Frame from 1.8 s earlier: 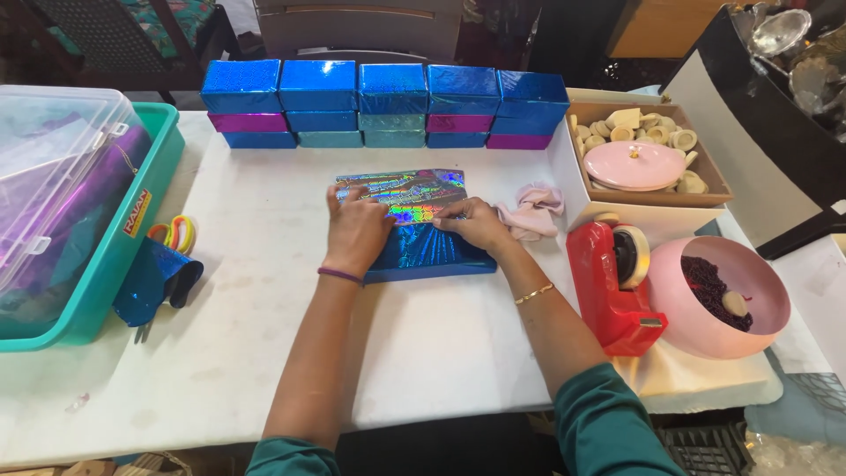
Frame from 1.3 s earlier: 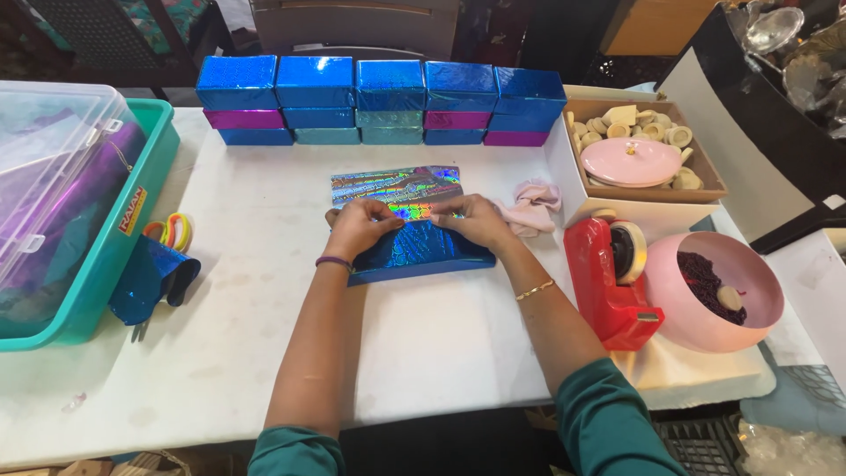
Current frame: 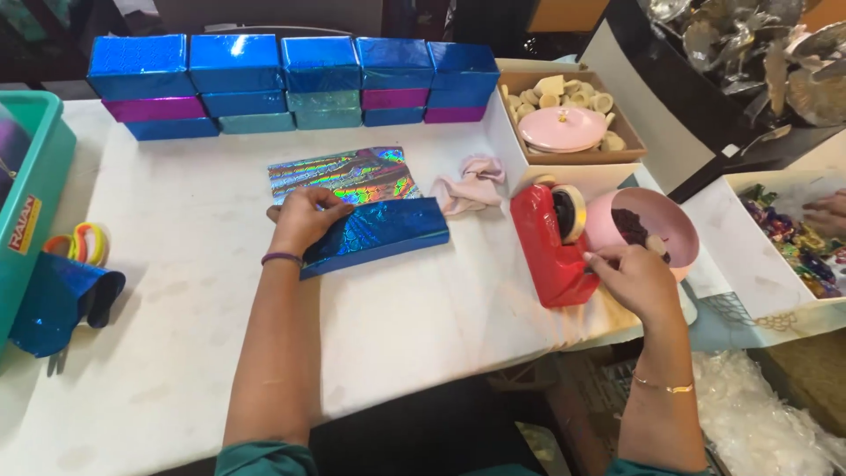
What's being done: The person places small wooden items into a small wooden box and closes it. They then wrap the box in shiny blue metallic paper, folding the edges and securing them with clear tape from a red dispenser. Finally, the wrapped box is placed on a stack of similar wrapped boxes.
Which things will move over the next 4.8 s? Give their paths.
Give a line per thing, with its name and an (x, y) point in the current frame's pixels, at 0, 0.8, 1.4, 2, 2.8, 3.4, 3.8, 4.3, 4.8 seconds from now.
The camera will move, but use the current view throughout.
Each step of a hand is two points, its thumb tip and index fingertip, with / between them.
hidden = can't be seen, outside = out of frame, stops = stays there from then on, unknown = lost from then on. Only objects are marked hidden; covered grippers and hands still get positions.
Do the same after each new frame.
piece of clear tape: (586, 251) (599, 275) (478, 240) (349, 203) hidden hidden hidden hidden hidden
left hand: (356, 209)/(342, 211) (356, 209)/(343, 213) (355, 210)/(344, 214) (352, 210)/(341, 217) (353, 209)/(342, 214) (350, 205)/(340, 212) (321, 193)/(323, 195) (318, 158)/(314, 150) (344, 186)/(347, 188)
right hand: (590, 259)/(593, 261) (603, 278)/(614, 270) (492, 272)/(492, 263) (356, 209)/(358, 196) (391, 180)/(379, 175) (373, 203)/(372, 201) (368, 228)/(363, 210) (379, 252)/(354, 213) (380, 246)/(374, 148)

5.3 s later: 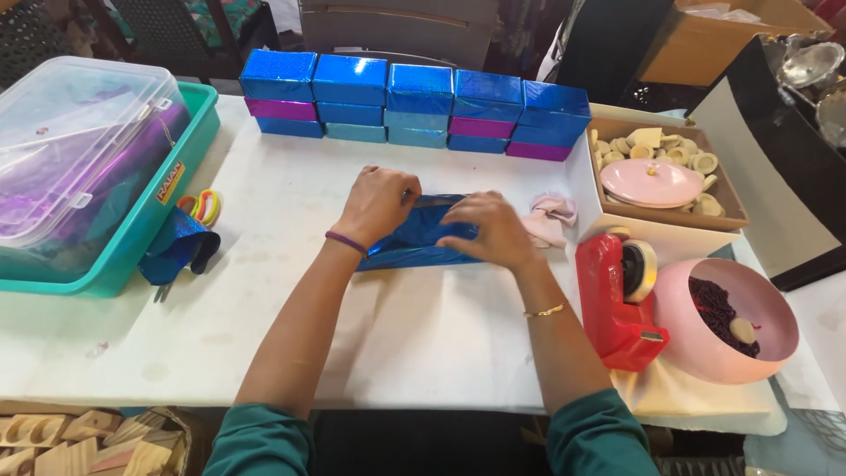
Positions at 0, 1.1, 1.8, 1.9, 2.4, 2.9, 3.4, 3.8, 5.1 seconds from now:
box in shiny blue wrapping paper: (423, 234) (425, 238) (417, 213) (412, 213) (408, 225) (412, 217) (413, 221) (415, 216) (414, 214)
left hand: (408, 195)/(415, 197) (418, 181)/(425, 188) (418, 220)/(421, 226) (424, 231)/(427, 237) (437, 253)/(431, 250) (385, 257)/(382, 241) (349, 210)/(331, 185) (419, 238)/(424, 219) (409, 229)/(421, 228)
right hand: (443, 243)/(449, 219) (433, 271)/(440, 216) (438, 236)/(456, 201) (445, 228)/(452, 189) (449, 230)/(437, 204) (444, 234)/(446, 220) (445, 235)/(446, 224) (444, 236)/(445, 222) (449, 228)/(437, 216)

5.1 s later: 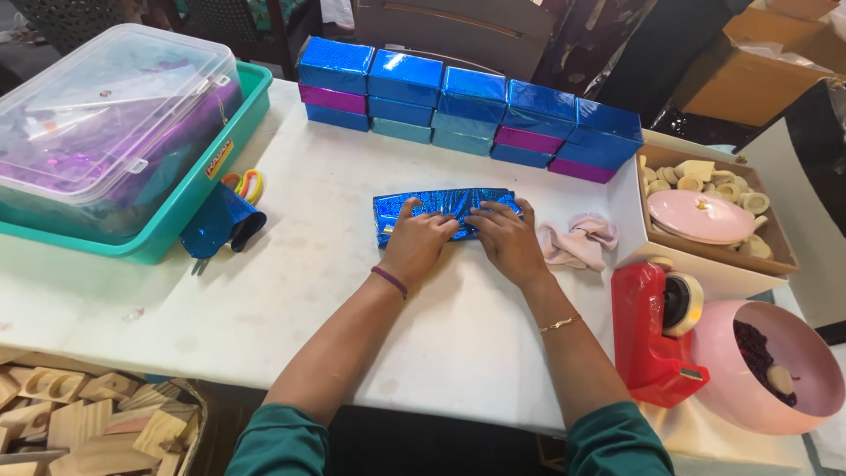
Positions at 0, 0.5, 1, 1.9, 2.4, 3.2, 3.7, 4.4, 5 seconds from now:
piece of clear tape: hidden hidden hidden hidden hidden (685, 359) (692, 376) (686, 378) (686, 382)
left hand: (439, 230)/(452, 230) (446, 226)/(442, 220) (436, 224)/(439, 216) (440, 213)/(452, 194) stops
right hand: (480, 233)/(469, 220) (471, 256)/(472, 222) (477, 231)/(478, 203) (508, 214)/(509, 205) (689, 341)/(699, 349) (693, 376)/(693, 370) (699, 381)/(699, 374) (691, 385)/(694, 386) (687, 382)/(691, 383)

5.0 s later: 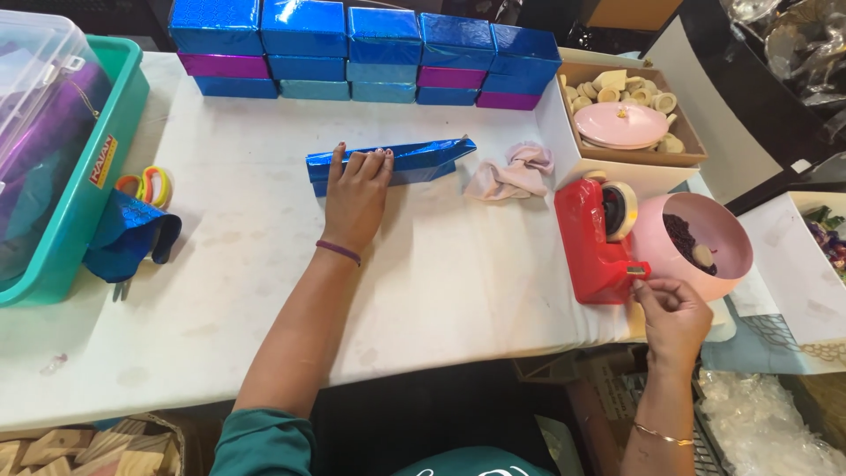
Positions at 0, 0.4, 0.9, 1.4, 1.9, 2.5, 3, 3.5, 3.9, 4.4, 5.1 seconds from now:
piece of clear tape: (637, 280) (637, 276) (632, 270) (627, 258) (547, 230) (441, 193) (419, 156) (410, 153) stops
right hand: (638, 281)/(642, 281) (637, 282)/(657, 288) (632, 271)/(644, 276) (631, 273)/(626, 260) (620, 290)/(634, 280) (451, 200)/(454, 185) (423, 158)/(423, 154) (417, 153)/(414, 150) (416, 149)/(410, 142) (414, 147)/(411, 126) (411, 158)/(418, 124)

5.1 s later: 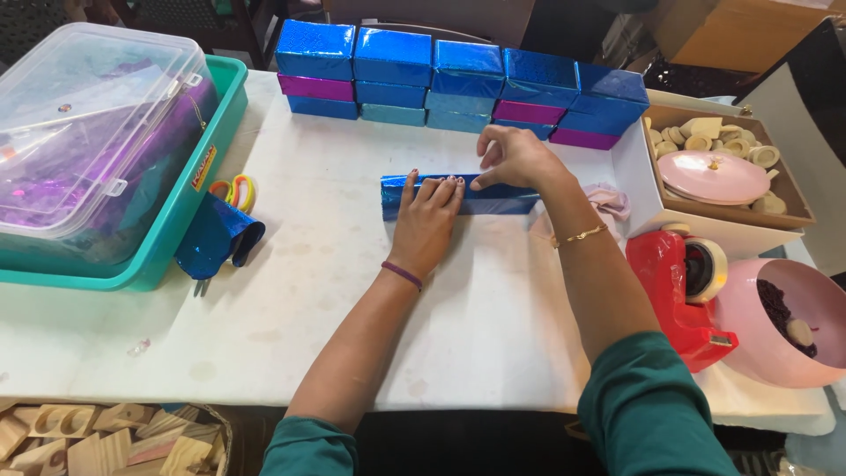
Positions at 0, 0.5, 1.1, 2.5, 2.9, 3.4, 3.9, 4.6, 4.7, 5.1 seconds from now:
box in shiny blue wrapping paper: (460, 196) (461, 195) (469, 195) (503, 172) (498, 180) (506, 179) (504, 185) (501, 184) stops
left hand: (448, 205)/(462, 179) (448, 205)/(463, 179) (466, 214)/(464, 155) (493, 198)/(490, 151) (485, 180)/(481, 154) (486, 184)/(468, 136) (488, 179)/(484, 167) (492, 188)/(481, 186) (486, 184)/(473, 182) (486, 183)/(476, 182)
right hand: (476, 189)/(486, 157) (477, 177)/(482, 170) (551, 173)/(564, 165) (506, 200)/(522, 159) (503, 194)/(516, 163) (521, 182)/(519, 168) (521, 191)/(514, 179) (516, 191)/(514, 177) (517, 193)/(514, 171) (531, 179)/(519, 171)

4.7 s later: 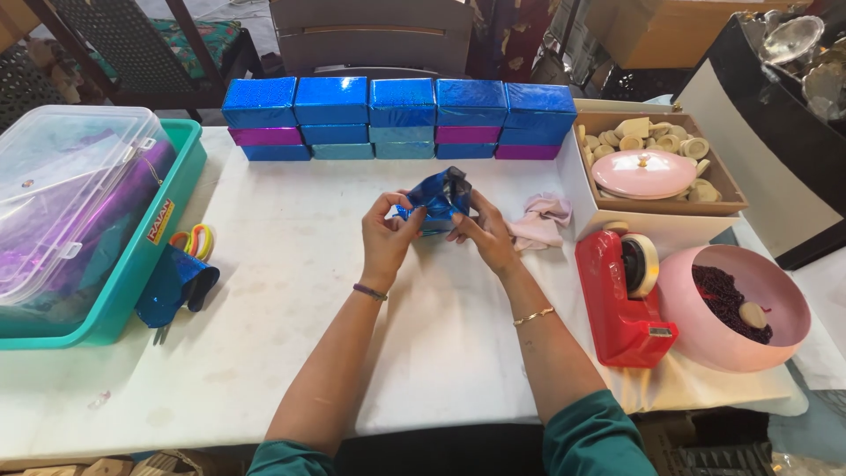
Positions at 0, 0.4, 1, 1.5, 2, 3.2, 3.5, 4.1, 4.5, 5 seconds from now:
box in shiny blue wrapping paper: (436, 208) (435, 208) (441, 220) (432, 232) stops
left hand: (423, 210)/(411, 209) (422, 209)/(413, 209) (417, 203)/(415, 210) (418, 217)/(419, 203) (416, 214)/(422, 211) (417, 221)/(417, 194) (420, 213)/(415, 194) (416, 210)/(419, 212) (412, 205)/(419, 192) (421, 215)/(420, 200)
right hand: (454, 215)/(453, 194) (467, 200)/(458, 193) (466, 201)/(461, 200) (453, 212)/(451, 205) (458, 218)/(452, 208) (458, 222)/(458, 196) (457, 212)/(454, 200) (462, 211)/(457, 208) (464, 207)/(460, 207) (449, 226)/(444, 200)

